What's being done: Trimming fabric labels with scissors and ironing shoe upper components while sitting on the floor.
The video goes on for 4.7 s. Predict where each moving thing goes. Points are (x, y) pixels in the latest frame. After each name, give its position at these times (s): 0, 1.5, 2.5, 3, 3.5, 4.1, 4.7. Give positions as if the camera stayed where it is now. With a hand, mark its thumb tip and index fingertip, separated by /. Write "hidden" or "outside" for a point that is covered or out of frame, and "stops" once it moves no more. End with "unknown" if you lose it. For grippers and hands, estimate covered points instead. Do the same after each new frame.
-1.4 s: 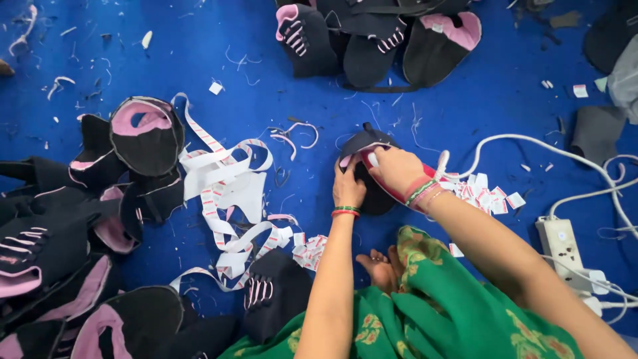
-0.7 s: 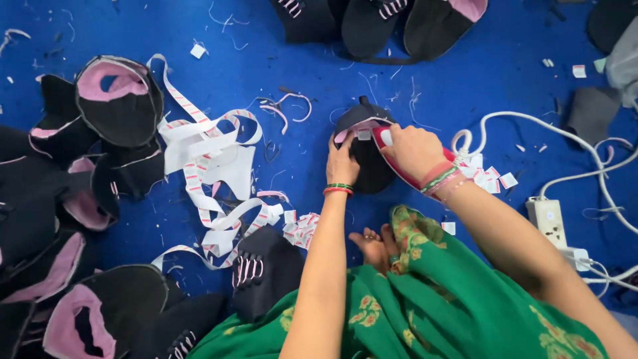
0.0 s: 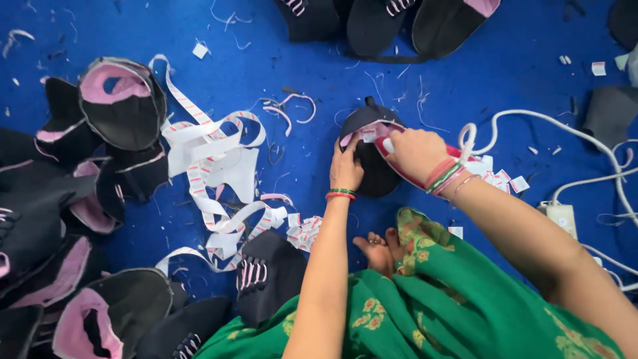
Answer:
red and white electric iron: (419, 162) (397, 171) (489, 172) (431, 115) (467, 79) (492, 87) (492, 87)
black shoe upper with pink lining: (371, 150) (376, 162) (369, 167) hidden hidden hidden hidden
black shoe upper with pink lining: (115, 313) (115, 313) (115, 313) (115, 313) (123, 220) (380, 150) (384, 145)
left hand: (355, 161)/(358, 132) (358, 173)/(354, 145) (347, 164)/(358, 147) (257, 160)/(244, 142) (153, 210)/(134, 193) (339, 181)/(350, 170) (312, 200)/(300, 202)
right hand: (389, 159)/(400, 143) (369, 148)/(378, 131) (454, 160)/(470, 141) (450, 119)/(447, 109) (472, 101)/(489, 73) (412, 166)/(415, 159) (416, 159)/(417, 148)

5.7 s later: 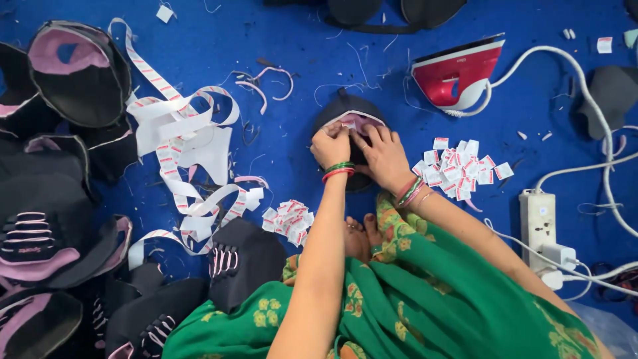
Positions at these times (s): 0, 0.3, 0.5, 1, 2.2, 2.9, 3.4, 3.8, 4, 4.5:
red and white electric iron: (459, 76) (459, 76) (459, 76) (459, 76) (425, 160) (392, 168) (389, 167) (378, 175) (382, 176) (371, 177)
black shoe upper with pink lining: (349, 130) (350, 137) (353, 138) (352, 136) (350, 146) (349, 141) (351, 142) (351, 151) stops
left hand: (344, 125)/(339, 123) (343, 151)/(345, 133) (344, 152)/(348, 132) (346, 157)/(345, 131) (354, 165)/(342, 130) (355, 163)/(342, 127) (333, 160)/(331, 143) (339, 169)/(328, 141) (341, 172)/(329, 142) (332, 160)/(325, 132)
right hand: (356, 169)/(351, 129) (358, 171)/(353, 132) (357, 171)/(353, 133) (358, 168)/(351, 130) (418, 152)/(435, 116) (371, 151)/(381, 134) (368, 147)/(376, 124) (358, 163)/(361, 141) (355, 159)/(362, 139) (351, 148)/(359, 139)

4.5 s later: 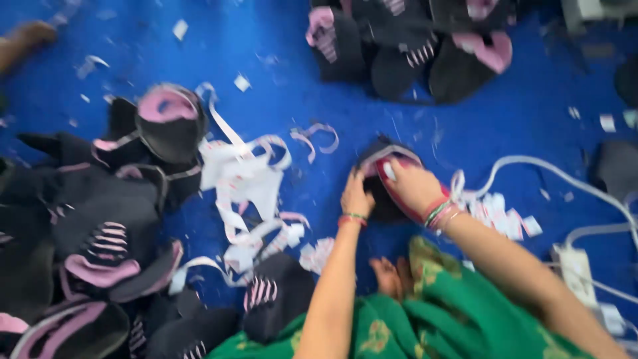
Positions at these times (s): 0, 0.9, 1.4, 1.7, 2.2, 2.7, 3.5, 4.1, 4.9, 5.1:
red and white electric iron: (409, 189) (433, 192) (419, 193) (420, 190) (425, 193) (487, 175) (438, 141) (489, 145) stops
black shoe upper with pink lining: (385, 182) (387, 177) (388, 174) (388, 178) (390, 173) (374, 120) hidden hidden hidden hidden
black shoe upper with pink lining: (72, 333) (72, 333) (72, 333) (72, 333) (72, 333) (72, 333) (57, 347) (371, 152) (388, 173) (391, 175)
left hand: (367, 189)/(362, 163) (367, 190)/(364, 159) (370, 188)/(365, 155) (367, 189)/(366, 159) (373, 178)/(378, 159) (341, 117)/(340, 96) (141, 315)/(139, 321) (356, 182)/(353, 163) (371, 209)/(368, 184) (327, 203)/(335, 195)
right hand: (389, 171)/(395, 164) (404, 174)/(411, 161) (393, 182)/(395, 161) (392, 172)/(399, 156) (401, 173)/(409, 160) (476, 166)/(497, 162) (455, 155)/(454, 152) (420, 189)/(407, 186) (404, 201)/(407, 176) (401, 210)/(390, 167)

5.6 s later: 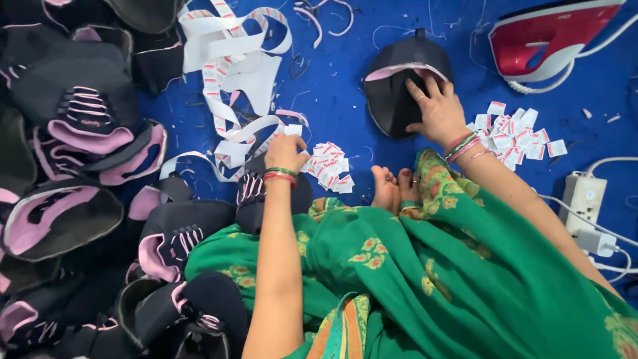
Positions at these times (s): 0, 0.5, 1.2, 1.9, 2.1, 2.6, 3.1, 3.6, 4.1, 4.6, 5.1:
red and white electric iron: (550, 42) (550, 42) (550, 42) (550, 42) (550, 42) (550, 42) (485, 123) (469, 106) (457, 116) (464, 125) (442, 122)
black shoe upper with pink lining: (407, 86) (419, 82) (435, 75) (437, 80) (433, 81) (422, 92) (420, 87) (425, 84) (429, 95) (423, 100) (411, 106)
small white fabric label: (293, 131) (394, 109) (409, 78) (410, 78) (409, 78) (408, 82) (412, 78) (410, 82) (408, 86) (406, 90) hidden
left hand: (306, 155)/(304, 148) (384, 105)/(387, 104) (404, 81)/(394, 77) (396, 105)/(408, 81) (396, 107)/(409, 82) (403, 115)/(404, 79) (408, 130)/(405, 74) (409, 129)/(405, 75) (401, 108)/(389, 81) (383, 115)/(390, 82) (381, 114)/(385, 85)
right hand: (410, 133)/(406, 81) (407, 138)/(420, 78) (410, 143)/(416, 84) (419, 138)/(418, 78) (418, 136)/(418, 75) (506, 103)/(554, 96) (457, 120)/(473, 89) (438, 94)/(451, 75) (428, 97)/(438, 72) (430, 113)/(442, 88) (411, 103)/(425, 90)

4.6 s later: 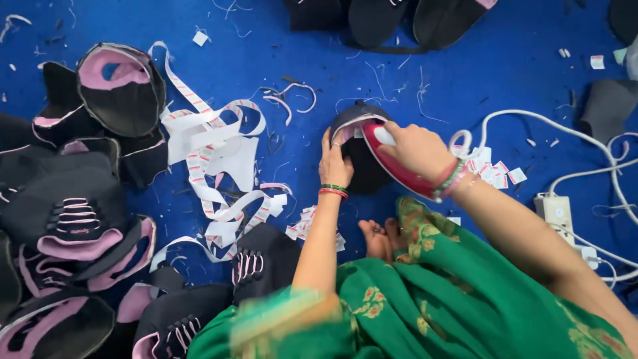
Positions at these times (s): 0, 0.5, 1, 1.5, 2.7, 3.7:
red and white electric iron: (407, 160) (391, 157) (392, 151) (386, 150) (390, 134) (440, 87)
black shoe upper with pink lining: (363, 148) (358, 149) (360, 144) (360, 143) (362, 131) hidden
left hand: (343, 158)/(342, 129) (342, 157)/(339, 131) (349, 155)/(339, 129) (349, 158)/(336, 129) (350, 148)/(347, 118) (316, 39)/(310, 22)
right hand: (380, 152)/(386, 127) (363, 145)/(372, 131) (365, 138)/(374, 119) (362, 137)/(373, 123) (365, 113)/(373, 95) (436, 114)/(453, 90)

